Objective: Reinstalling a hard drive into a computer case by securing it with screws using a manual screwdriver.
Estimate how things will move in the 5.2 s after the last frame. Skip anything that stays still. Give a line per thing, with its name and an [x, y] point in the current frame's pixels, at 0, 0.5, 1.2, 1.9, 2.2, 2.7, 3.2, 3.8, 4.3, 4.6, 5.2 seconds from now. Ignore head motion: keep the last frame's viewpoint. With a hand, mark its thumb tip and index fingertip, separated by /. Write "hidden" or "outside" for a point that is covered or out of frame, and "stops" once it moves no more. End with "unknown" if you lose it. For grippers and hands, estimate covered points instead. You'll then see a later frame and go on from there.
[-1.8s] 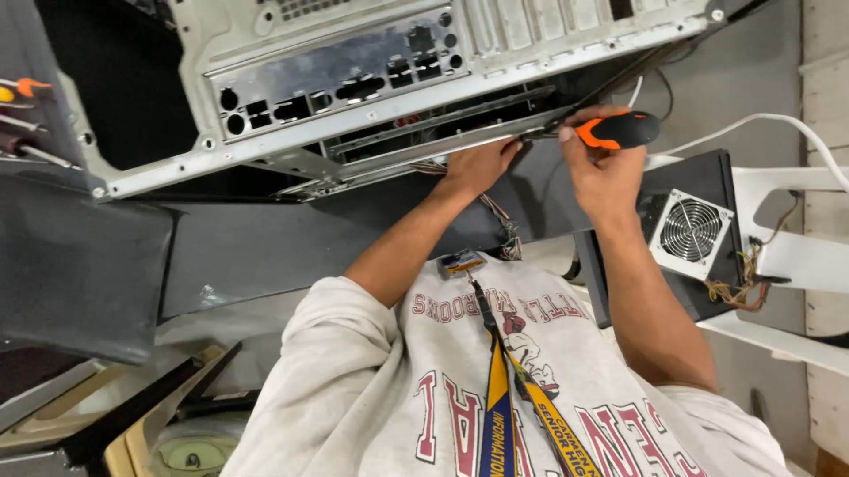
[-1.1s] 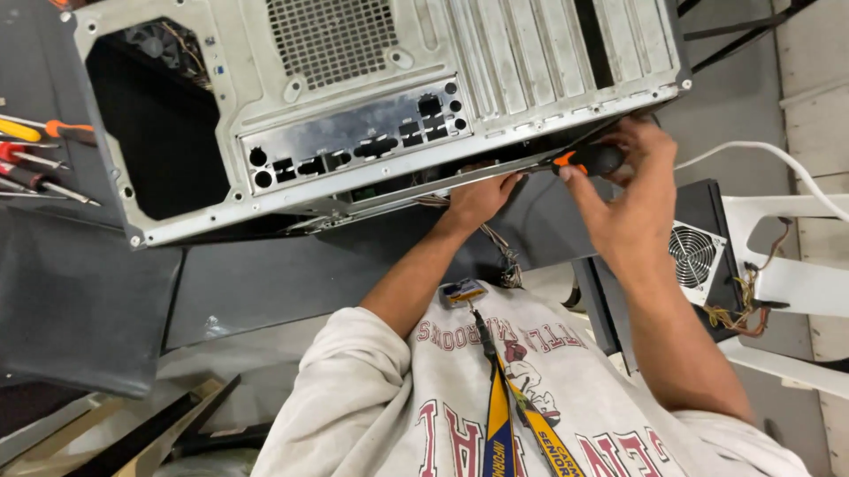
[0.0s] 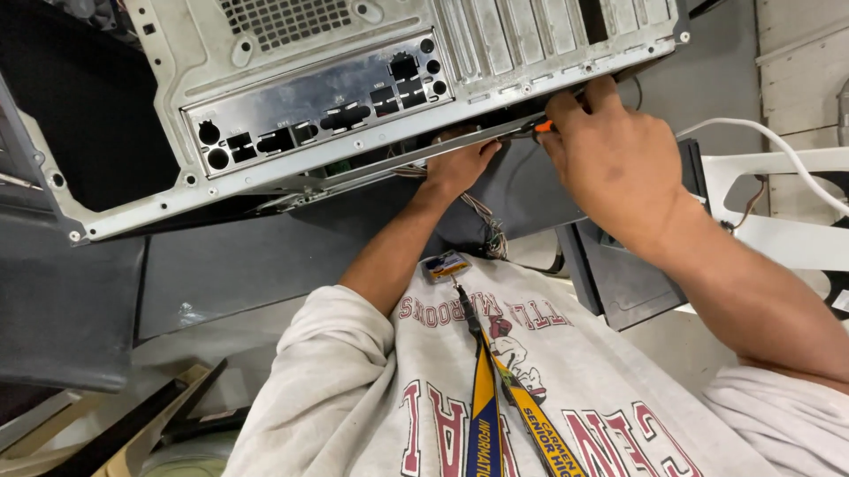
orange and black screwdriver: [543, 127] [549, 134] [540, 152] [546, 138] [537, 146] [538, 145] [552, 142] [552, 135] [554, 140] [557, 143] [545, 142]
left hand: [498, 144]/[492, 149] [500, 144]/[484, 149] [501, 145]/[490, 131] [501, 141]/[499, 136] [500, 140]/[495, 141] [499, 143]/[491, 140] [499, 141]/[493, 141] [501, 142]/[487, 141] [501, 146]/[486, 145] [496, 153]/[497, 143] [473, 161]/[477, 149]
right hand: [543, 138]/[562, 115] [552, 131]/[577, 105] [561, 190]/[542, 135] [558, 152]/[564, 123] [593, 168]/[559, 139] [531, 180]/[541, 127] [558, 128]/[589, 124] [553, 159]/[568, 116] [551, 145]/[577, 125] [577, 150]/[577, 121] [570, 164]/[553, 118]

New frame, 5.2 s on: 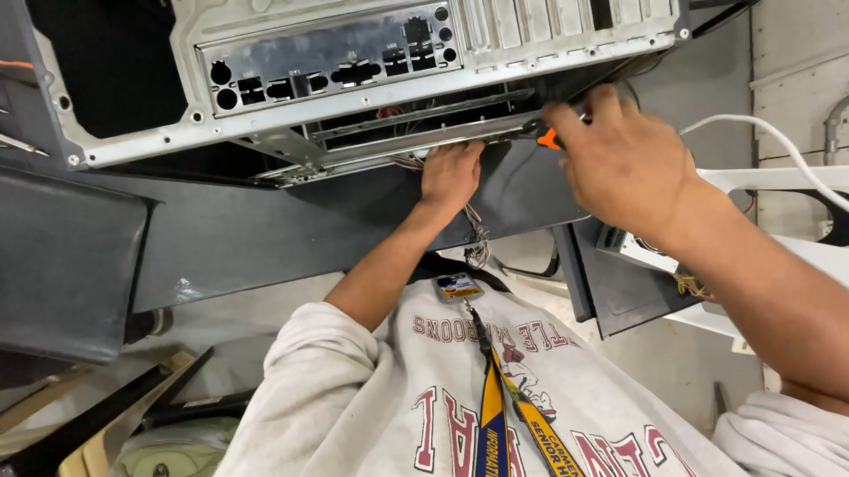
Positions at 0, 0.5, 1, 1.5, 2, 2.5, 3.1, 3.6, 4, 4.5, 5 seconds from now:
orange and black screwdriver: [548, 139] [544, 143] [546, 140] [535, 131] [536, 134] [537, 131] [530, 122] [541, 123] [525, 170] [442, 235] [429, 226]
left hand: [475, 160]/[480, 148] [476, 156]/[481, 148] [474, 154]/[472, 153] [471, 149]/[468, 151] [472, 150]/[468, 151] [472, 153]/[469, 160] [476, 153]/[470, 157] [475, 184]/[480, 163] [394, 223]/[399, 215] [358, 220]/[374, 215] [335, 208]/[348, 229]
right hand: [570, 163]/[557, 116] [562, 137]/[576, 132] [564, 138]/[577, 135] [561, 153]/[551, 133] [554, 153]/[555, 134] [550, 133]/[557, 128] [548, 135]/[540, 126] [541, 142]/[542, 93] [524, 185]/[546, 154] [459, 235]/[479, 207] [453, 222]/[474, 193]

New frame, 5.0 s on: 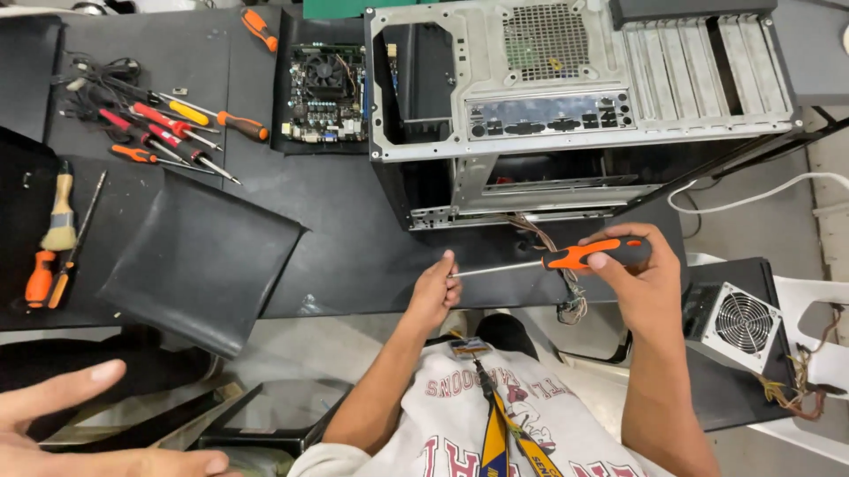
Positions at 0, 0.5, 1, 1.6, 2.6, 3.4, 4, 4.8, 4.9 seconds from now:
orange and black screwdriver: [564, 258] [597, 271] [578, 269] [634, 257] [602, 268] [539, 231] [478, 213] [450, 201] [449, 201]
small metal screw: hidden hidden hidden [476, 273] [474, 281] [456, 275] [436, 250] [410, 235] [412, 235]
left hand: [448, 251]/[456, 271] [297, 297]/[288, 325] [416, 288]/[405, 297] [481, 275]/[461, 280] [473, 283]/[455, 290] [460, 280]/[457, 275] [428, 243]/[416, 240] [425, 226]/[424, 237] [424, 227]/[424, 238]
right hand: [589, 255]/[608, 235] [627, 267]/[642, 251] [616, 262]/[630, 238] [706, 248]/[735, 222] [647, 257]/[688, 235] [569, 229]/[598, 175] [490, 216]/[501, 172] [455, 205]/[464, 169] [456, 206]/[462, 171]

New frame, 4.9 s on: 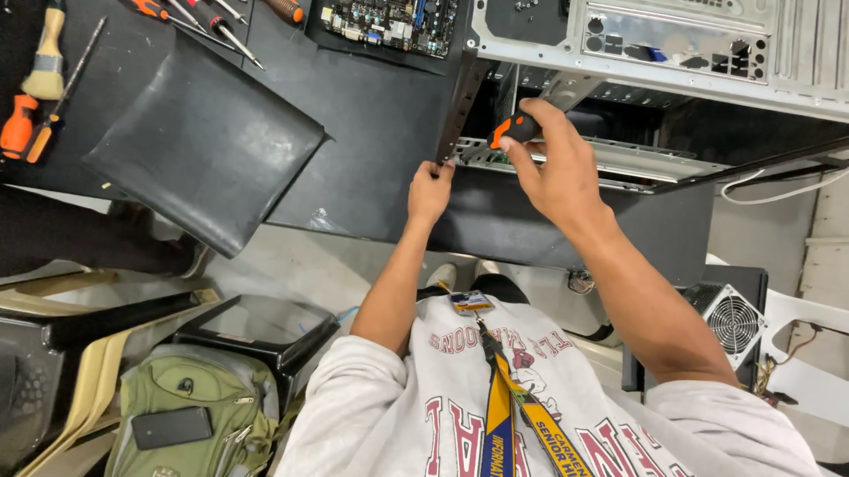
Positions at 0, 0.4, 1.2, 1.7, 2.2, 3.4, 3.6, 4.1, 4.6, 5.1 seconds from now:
orange and black screwdriver: [503, 134] [500, 136] [479, 132] [488, 137] [508, 144] [511, 152] [512, 140] [490, 134] [486, 132] [491, 141]
left hand: [448, 165]/[445, 177] [449, 164]/[441, 172] [447, 162]/[435, 151] [454, 175]/[438, 156] [440, 169]/[450, 188] [420, 155]/[456, 161] [434, 165]/[443, 165] [450, 165]/[437, 150] stops
right hand: [508, 141]/[528, 102] [498, 147]/[519, 111] [481, 132]/[496, 115] [494, 133]/[512, 124] [520, 133]/[534, 112] [527, 159]/[535, 129] [524, 141]/[525, 121] [490, 139]/[491, 121] [480, 140]/[490, 111] [498, 153]/[501, 120]

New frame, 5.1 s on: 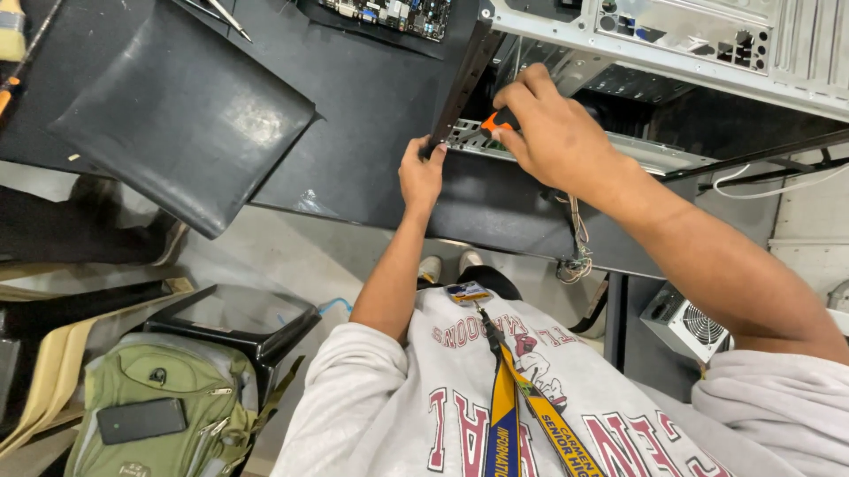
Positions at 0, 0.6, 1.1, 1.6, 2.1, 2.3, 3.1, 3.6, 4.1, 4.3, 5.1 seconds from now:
orange and black screwdriver: [494, 123] [507, 120] [519, 123] [525, 127] [517, 125] [508, 120] [491, 119] [489, 119] [479, 123] [471, 118] [480, 122]
left hand: [442, 145]/[434, 140] [444, 158]/[428, 138] [450, 158]/[450, 150] [452, 160]/[453, 154] [457, 162]/[457, 149] [448, 160]/[451, 138] [444, 153]/[451, 143] [445, 153]/[450, 143] [446, 152]/[450, 146] stops
right hand: [500, 136]/[504, 102] [517, 132]/[522, 101] [543, 131]/[544, 102] [553, 134]/[552, 102] [545, 136]/[529, 109] [531, 129]/[519, 102] [504, 126]/[497, 99] [504, 125]/[494, 100] [491, 130]/[479, 107] [471, 108]/[490, 94] [495, 121]/[480, 96]

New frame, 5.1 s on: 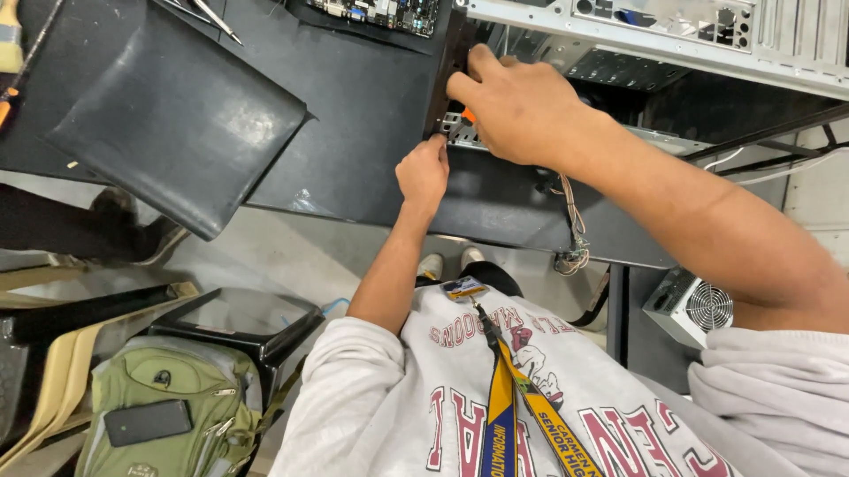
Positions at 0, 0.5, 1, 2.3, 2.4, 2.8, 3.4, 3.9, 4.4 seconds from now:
orange and black screwdriver: [468, 117] [475, 118] [464, 118] [462, 114] [465, 116] [462, 114] [451, 118] stops
right hand: [483, 115]/[467, 91] [502, 123]/[482, 98] [460, 116]/[490, 100] [462, 106]/[477, 94] [472, 118]/[470, 91] [463, 102]/[479, 95] [461, 116]/[469, 92] stops

